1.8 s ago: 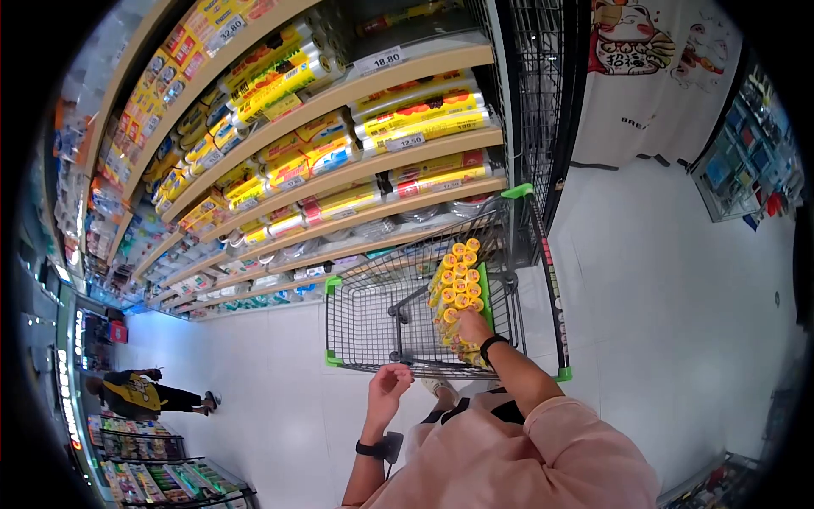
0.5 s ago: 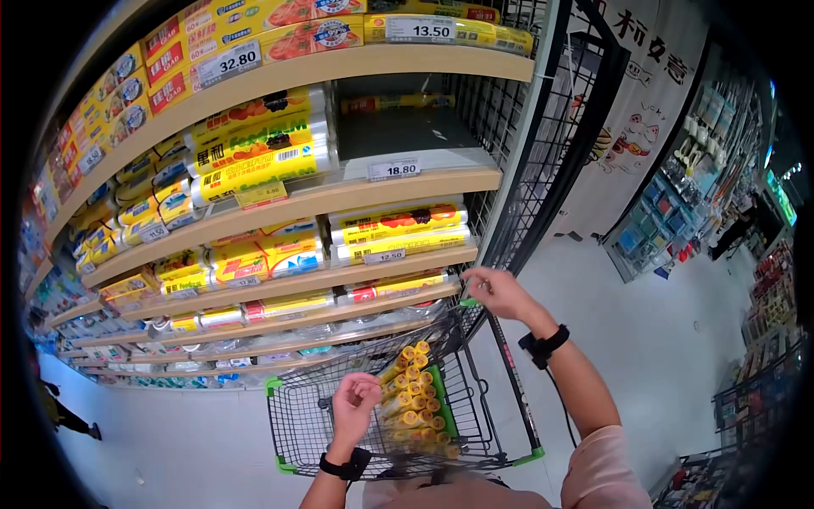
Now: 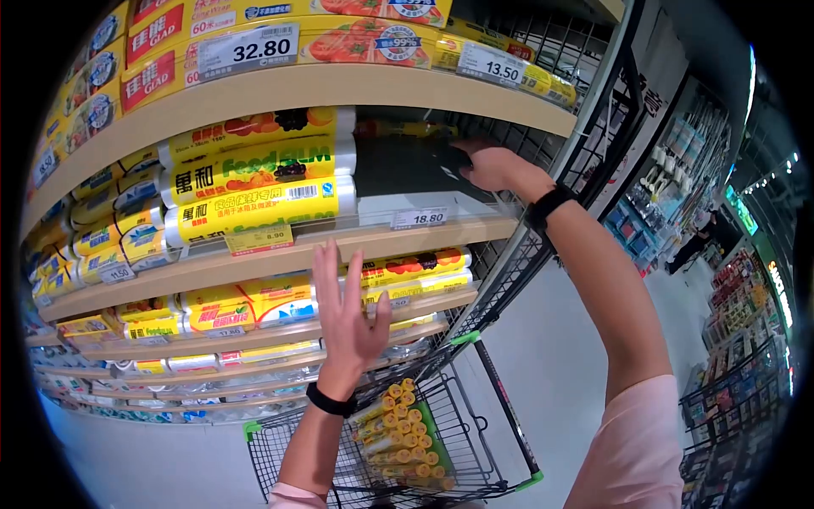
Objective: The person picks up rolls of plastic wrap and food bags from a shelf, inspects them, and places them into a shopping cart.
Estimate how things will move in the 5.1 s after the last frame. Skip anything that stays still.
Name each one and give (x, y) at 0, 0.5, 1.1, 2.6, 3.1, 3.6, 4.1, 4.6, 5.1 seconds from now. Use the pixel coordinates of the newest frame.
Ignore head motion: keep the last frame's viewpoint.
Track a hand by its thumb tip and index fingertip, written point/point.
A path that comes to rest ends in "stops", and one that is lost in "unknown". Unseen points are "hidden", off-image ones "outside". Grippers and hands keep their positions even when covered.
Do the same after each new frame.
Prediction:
yellow Glad food bag roll with red logo: (407, 129) hidden hidden (512, 438) (471, 455) (440, 483) (455, 478) stops
left hand: (378, 295)/(360, 251) (373, 285)/(356, 241) (370, 284)/(357, 245) (507, 488)/(498, 479) (493, 494)/(476, 482) (464, 501)/(440, 483) outside/(428, 495) (411, 506)/(412, 493) (394, 503)/(398, 499)
right hand: (468, 173)/(455, 147) (400, 142)/(392, 119) (405, 130)/(393, 112) (531, 474)/(533, 441) (503, 495)/(490, 464) (496, 495)/(487, 465) (518, 466)/(508, 449) (528, 463)/(521, 443) (522, 457)/(510, 445)

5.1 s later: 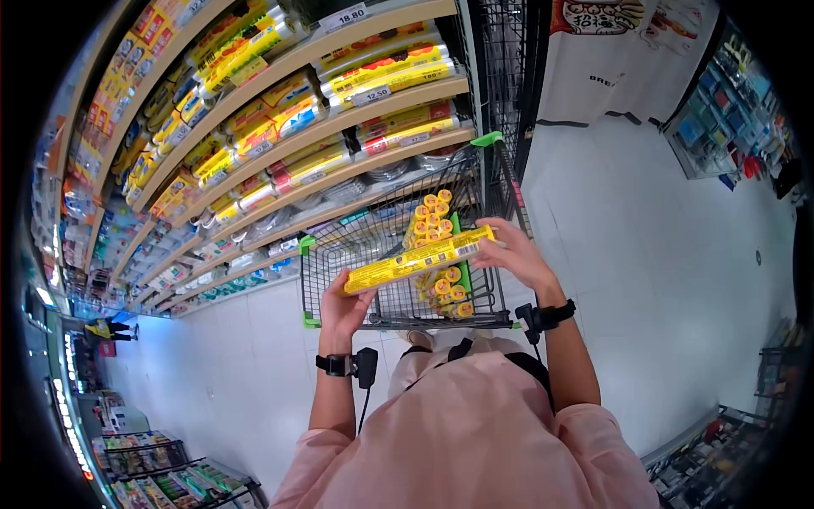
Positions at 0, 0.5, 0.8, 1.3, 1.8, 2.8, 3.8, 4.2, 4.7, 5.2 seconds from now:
yellow Glad food bag roll with red logo: (418, 261) (423, 283) (423, 291) (428, 309) (414, 311) hidden hidden hidden hidden hidden
yellow Food Film roll with white ends: (232, 25) (232, 25) (232, 25) (232, 25) (232, 25) (232, 25) (228, 25) (210, 39) (220, 136) (249, 279)
left hand: (343, 268)/(351, 268) (291, 315)/(293, 308) (282, 317)/(284, 314) (266, 318)/(269, 316) (264, 305)/(265, 302) (250, 266)/(251, 263) (262, 266)/(264, 264) (250, 276)/(251, 275) (240, 283)/(242, 270) (227, 296)/(218, 280)
right hand: (482, 241)/(478, 229) (440, 281)/(450, 271) (428, 302)/(438, 296) (437, 305)/(445, 305) (439, 302)/(438, 301) (276, 36)/(286, 17) (253, 15)/outside (239, 27)/(237, 6) (258, 128)/(266, 92) (280, 297)/(276, 262)

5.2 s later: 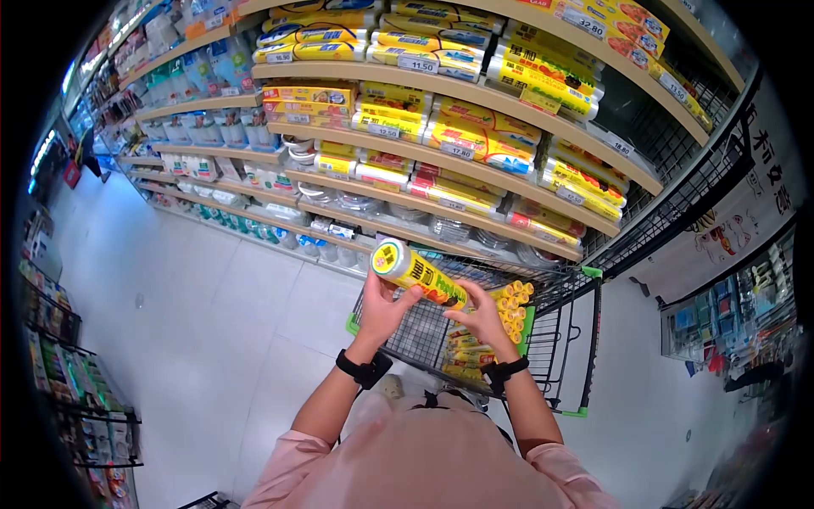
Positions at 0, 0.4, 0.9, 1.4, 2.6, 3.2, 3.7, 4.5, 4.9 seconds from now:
yellow Food Film roll with white ends: (421, 275) (406, 324) (445, 309) (459, 315) (432, 269) (443, 281) (441, 287) (459, 311) (488, 351)
left hand: (418, 285)/(397, 254) (419, 335)/(400, 306) (445, 324)/(435, 290) (447, 328)/(458, 293) (361, 259)/(375, 255) (373, 275)/(405, 295) (384, 289)/(400, 309) (405, 326)/(410, 327) (389, 323)/(391, 327)
right hand: (444, 314)/(456, 277) (418, 325)/(414, 296) (416, 333)/(418, 303) (431, 322)/(434, 301) (496, 257)/(492, 254) (490, 255)/(497, 242) (493, 267)/(491, 262) (485, 304)/(494, 285) (511, 347)/(515, 349)

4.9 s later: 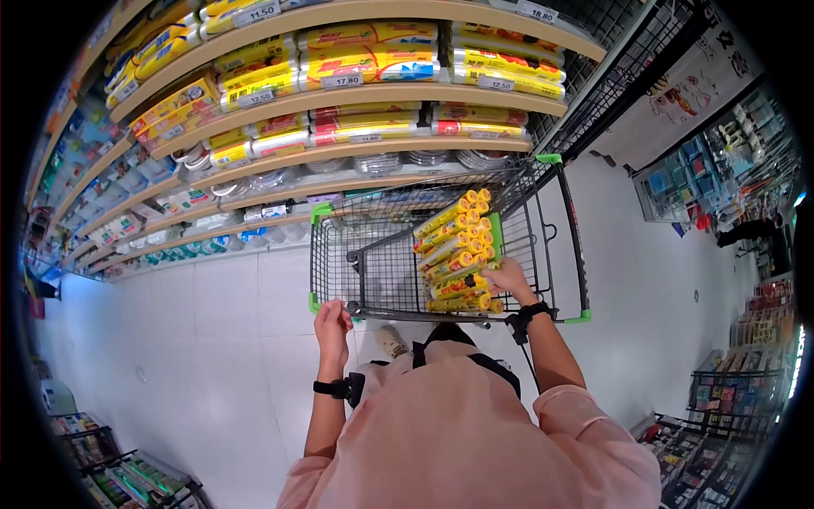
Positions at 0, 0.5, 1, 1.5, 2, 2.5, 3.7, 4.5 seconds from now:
yellow Food Film roll with white ends: (459, 285) (448, 289) (446, 291) (442, 297) (456, 296) hidden hidden hidden
yellow Food Film roll with white ends: outside outside outside outside outside outside outside (523, 182)
left hand: (338, 300)/(342, 303) (368, 298)/(371, 301) (373, 294)/(375, 292) (371, 292)/(371, 293) (393, 279)/(394, 288) (453, 271)/(458, 281) (375, 237)/(389, 235) (515, 178)/(510, 165)
right hand: (483, 272)/(489, 272) (445, 295)/(459, 299) (455, 285)/(459, 285) (440, 305)/(442, 303) (465, 289)/(465, 292) (502, 213)/(499, 211) outside (579, 200)/(578, 176)

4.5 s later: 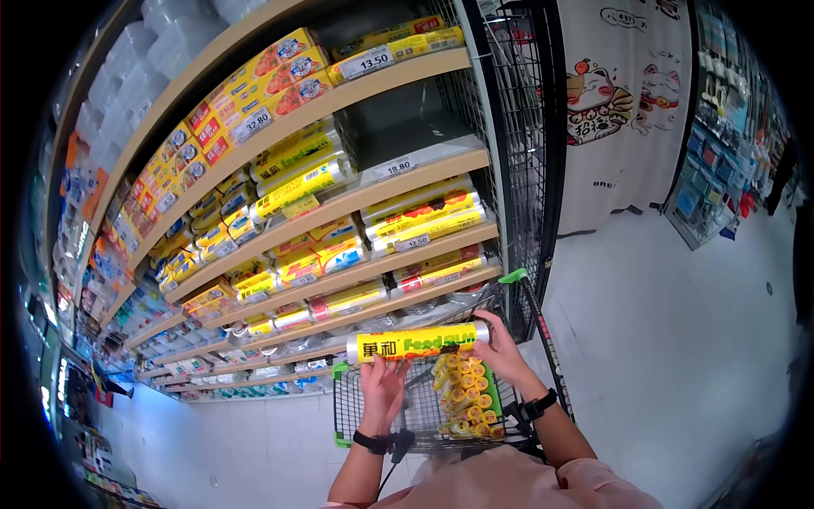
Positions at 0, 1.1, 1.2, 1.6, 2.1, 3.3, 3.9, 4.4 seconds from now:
yellow Food Film roll with white ends: (418, 342) (426, 358) (414, 355) (421, 363) (442, 362) (429, 404) (432, 409) (404, 414)
left hand: (375, 355)/(380, 341) (431, 364)/(389, 341) (385, 356)/(349, 337) (372, 371)/(379, 365) (440, 392)/(415, 369) (346, 417)/(350, 414) (326, 404)/(329, 400) (307, 387)/(311, 386)
right hand: (475, 342)/(475, 316) (448, 374)/(452, 344) (455, 374)/(459, 342) (450, 372)/(453, 338) (448, 354)/(459, 330) (435, 406)/(445, 398) (447, 407)/(452, 404) (337, 248)/(336, 233)

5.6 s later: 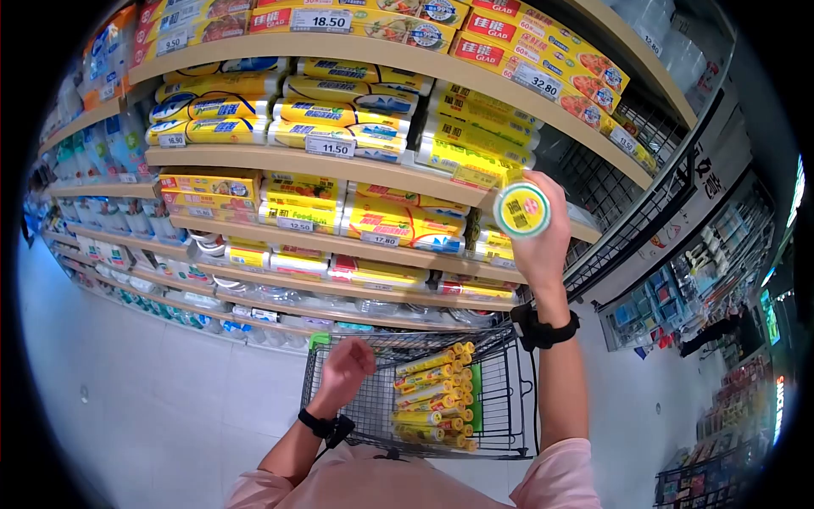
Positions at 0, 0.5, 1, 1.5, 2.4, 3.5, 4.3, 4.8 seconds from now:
yellow Food Film roll with white ends: (520, 206) (458, 294) (384, 316) (421, 345) (404, 337) (443, 404) (418, 409) (424, 415)
left hand: (346, 343)/(364, 350) (376, 294)/(391, 282) (373, 343)/(331, 303) (423, 373)/(406, 338) (338, 339)/(345, 337) (435, 425)/(439, 435) (391, 403)/(394, 419) (341, 395)/(343, 399)
right hand: (504, 211)/(530, 173) (480, 310)/(498, 277) (437, 305)/(424, 296) (421, 321)/(399, 325) (458, 352)/(463, 318) (521, 416)/(520, 394) (487, 418)/(485, 400) (434, 412)/(448, 407)

